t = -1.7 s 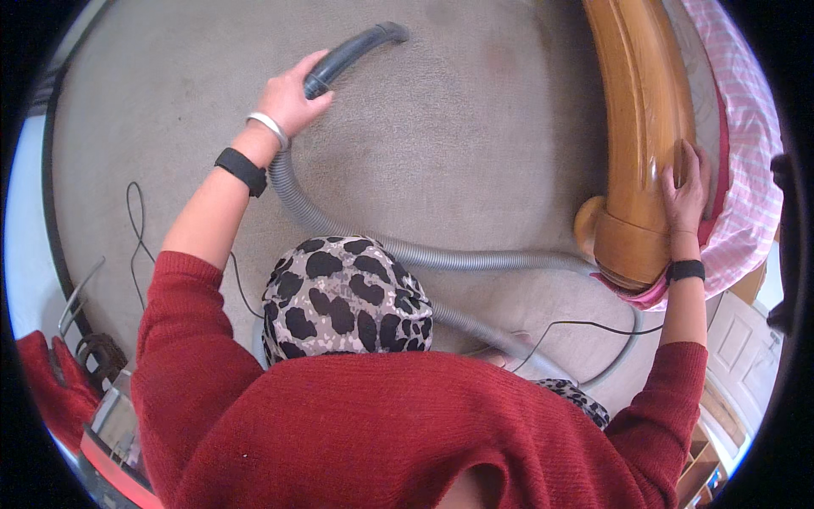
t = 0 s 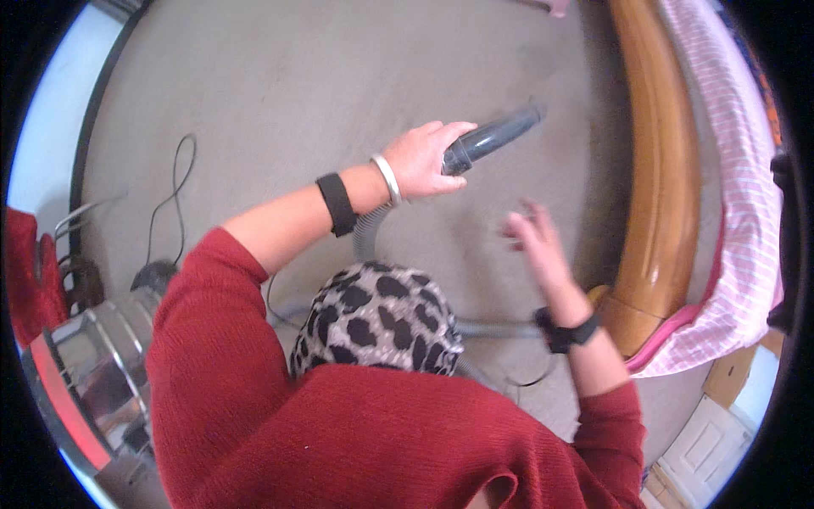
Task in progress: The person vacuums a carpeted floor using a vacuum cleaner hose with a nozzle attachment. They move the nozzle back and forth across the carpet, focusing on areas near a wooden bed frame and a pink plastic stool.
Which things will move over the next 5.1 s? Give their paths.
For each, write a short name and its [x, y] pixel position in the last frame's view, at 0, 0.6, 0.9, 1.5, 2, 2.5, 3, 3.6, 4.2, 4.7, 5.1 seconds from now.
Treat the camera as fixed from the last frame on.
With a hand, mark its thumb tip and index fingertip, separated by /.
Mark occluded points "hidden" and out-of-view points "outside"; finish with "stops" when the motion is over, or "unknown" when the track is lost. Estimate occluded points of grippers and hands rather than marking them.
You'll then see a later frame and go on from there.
gray vacuum hose with curved dark nozzle: [491, 135] [579, 202] [555, 175] [623, 49] [680, 42] [691, 101] [716, 98] [700, 172] [689, 135] [660, 77] [642, 17]
left hand: [451, 187]/[464, 129] [433, 188]/[442, 143] [388, 126]/[376, 94] [352, 110]/[337, 83] [347, 111]/[332, 86] [304, 135]/[298, 120] [204, 336]/[207, 329] [208, 480]/[210, 462] [145, 231]/[157, 225] outside outside
right hand: [520, 215]/[518, 206] [552, 241]/[575, 227] [534, 223]/[571, 190] [644, 98]/[631, 34] [685, 92]/[691, 54] [679, 156]/[695, 131] [697, 188]/[718, 166] [698, 291]/[714, 246] [705, 253]/[715, 217] [685, 134]/[690, 126] [658, 36]/[663, 49]

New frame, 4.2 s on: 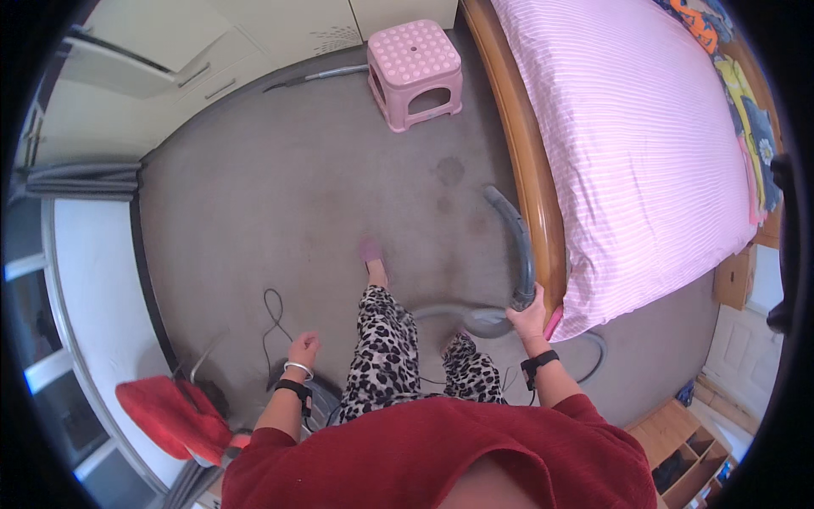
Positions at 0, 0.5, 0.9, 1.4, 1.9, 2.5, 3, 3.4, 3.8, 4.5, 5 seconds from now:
gray vacuum hose with curved dark nozzle: [521, 239] [512, 196] [514, 124] [506, 154] [484, 102] [472, 80] [483, 66] [476, 39] [463, 35] [488, 65] [502, 106]
pink plastic stool: [415, 73] [415, 73] [415, 73] [405, 88] [279, 150] [277, 128] stops
left hand: [315, 341]/[315, 336] [297, 225]/[296, 218] [359, 109]/[345, 110] [372, 78]/[360, 77] [233, 149]/[228, 154] [368, 114]/[370, 95] [412, 96]/[415, 81] stops
right hand: [510, 308]/[534, 282] [505, 254]/[524, 233] [507, 174]/[521, 164] [497, 189]/[510, 183] [484, 133]/[494, 125] [472, 106]/[485, 96] [474, 84]/[489, 80] [466, 45]/[486, 43] [453, 43]/[467, 45] [477, 69]/[495, 69] [486, 114]/[500, 118]

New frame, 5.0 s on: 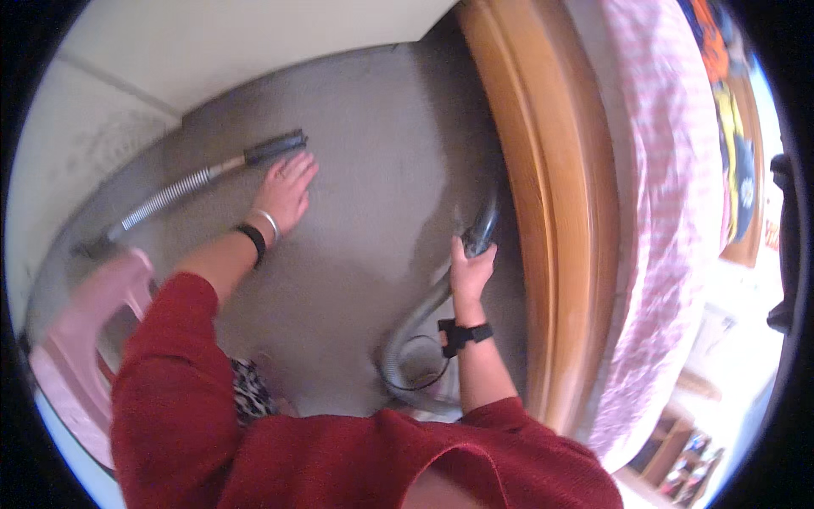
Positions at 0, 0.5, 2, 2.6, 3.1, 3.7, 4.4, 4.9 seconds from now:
gray vacuum hose with curved dark nozzle: [486, 219] [492, 117] [489, 107] [469, 87] [458, 96] [443, 83] [519, 169] [511, 133]
right hand: [455, 236]/[479, 242] [464, 136]/[494, 135] [459, 116]/[487, 114] [441, 96]/[454, 103] [431, 125]/[442, 125] [421, 133]/[433, 137] [487, 172]/[510, 171] [483, 140]/[506, 134]

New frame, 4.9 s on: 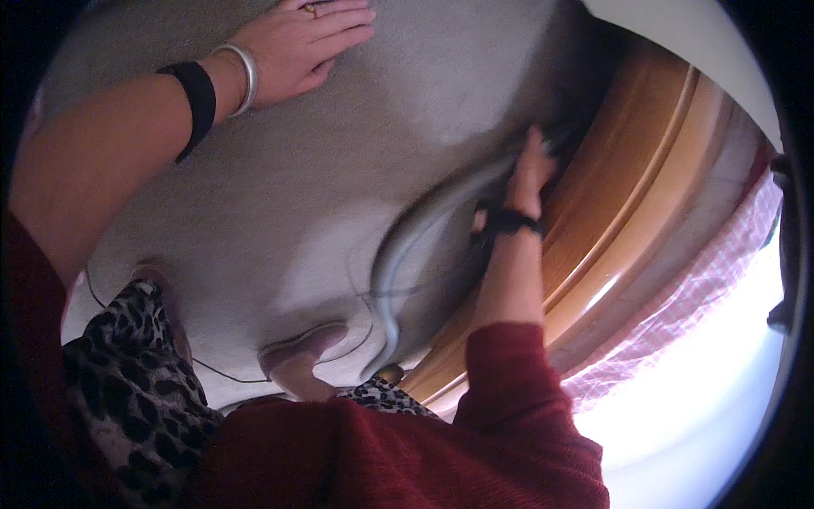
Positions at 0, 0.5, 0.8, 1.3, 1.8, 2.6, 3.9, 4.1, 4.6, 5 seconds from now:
gray vacuum hose with curved dark nozzle: [557, 141] [540, 146] [546, 131] [548, 128] [558, 116] [561, 92] [494, 107] [519, 62] [528, 91] [439, 235]
right hand: [531, 126]/[547, 134] [508, 137]/[514, 139] [515, 121]/[513, 127] [498, 122]/[500, 126] [508, 110]/[504, 119] [525, 79]/[522, 90] [412, 153]/[424, 156] [433, 116]/[444, 123] [459, 157]/[475, 154] [369, 281]/[391, 276]

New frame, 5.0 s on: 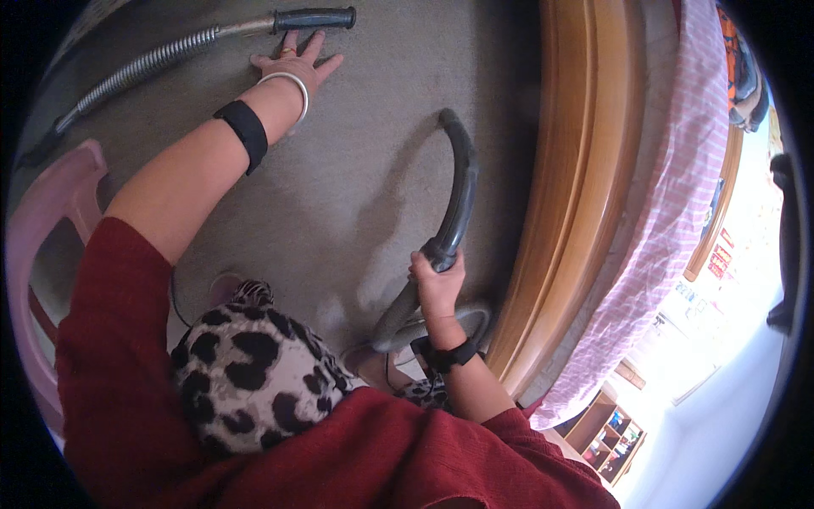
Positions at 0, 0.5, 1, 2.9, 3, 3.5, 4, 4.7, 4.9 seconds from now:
gray vacuum hose with curved dark nozzle: [463, 188] [491, 138] [505, 122] [512, 130] [510, 130] [510, 127] [511, 134] [511, 167] [513, 157]
left hand: [286, 133]/[336, 58] [289, 133]/[339, 59] [288, 127]/[340, 58] [294, 116]/[336, 56] stops
right hand: [420, 243]/[438, 237] [450, 177]/[497, 162] [463, 144]/[509, 141] [488, 114]/[481, 124] [482, 114]/[476, 125] [483, 115]/[479, 131] [476, 130]/[474, 138] [486, 154]/[479, 161] [484, 146]/[479, 154]

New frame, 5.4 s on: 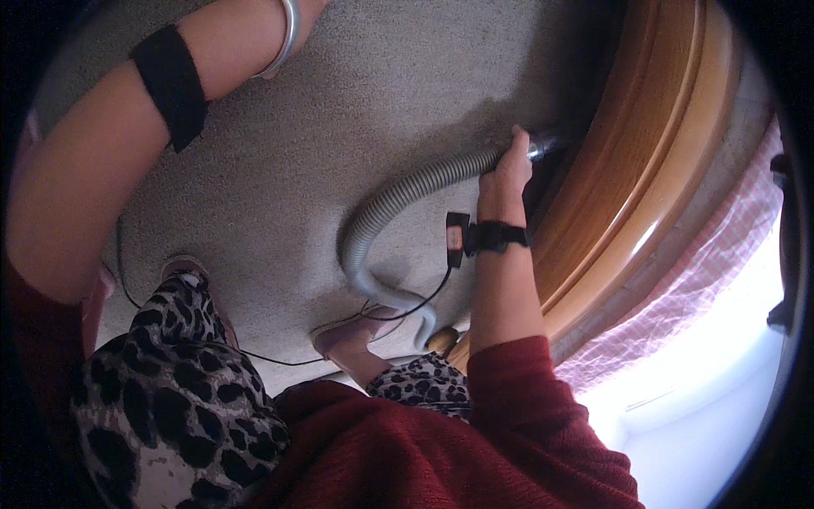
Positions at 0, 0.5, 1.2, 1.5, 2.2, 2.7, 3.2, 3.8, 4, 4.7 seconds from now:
gray vacuum hose with curved dark nozzle: [546, 145] [521, 156] [534, 169] [508, 201] [534, 141] [491, 127] [426, 31] outside outside outside
left hand: [279, 46]/outside [277, 50]/outside [273, 61]/outside [267, 62]/outside [255, 66]/outside [341, 78]/[362, 17] [333, 121]/[342, 24] outside [242, 46]/outside [314, 17]/outside
right hand: [516, 125]/[509, 130] [468, 152]/[469, 156] [497, 157]/[486, 162] [470, 191]/[467, 193] [492, 135]/[491, 148] [382, 149]/[383, 157] [624, 260]/[660, 254] [598, 229]/[658, 221] [590, 238]/[647, 224] [592, 239]/[646, 226]

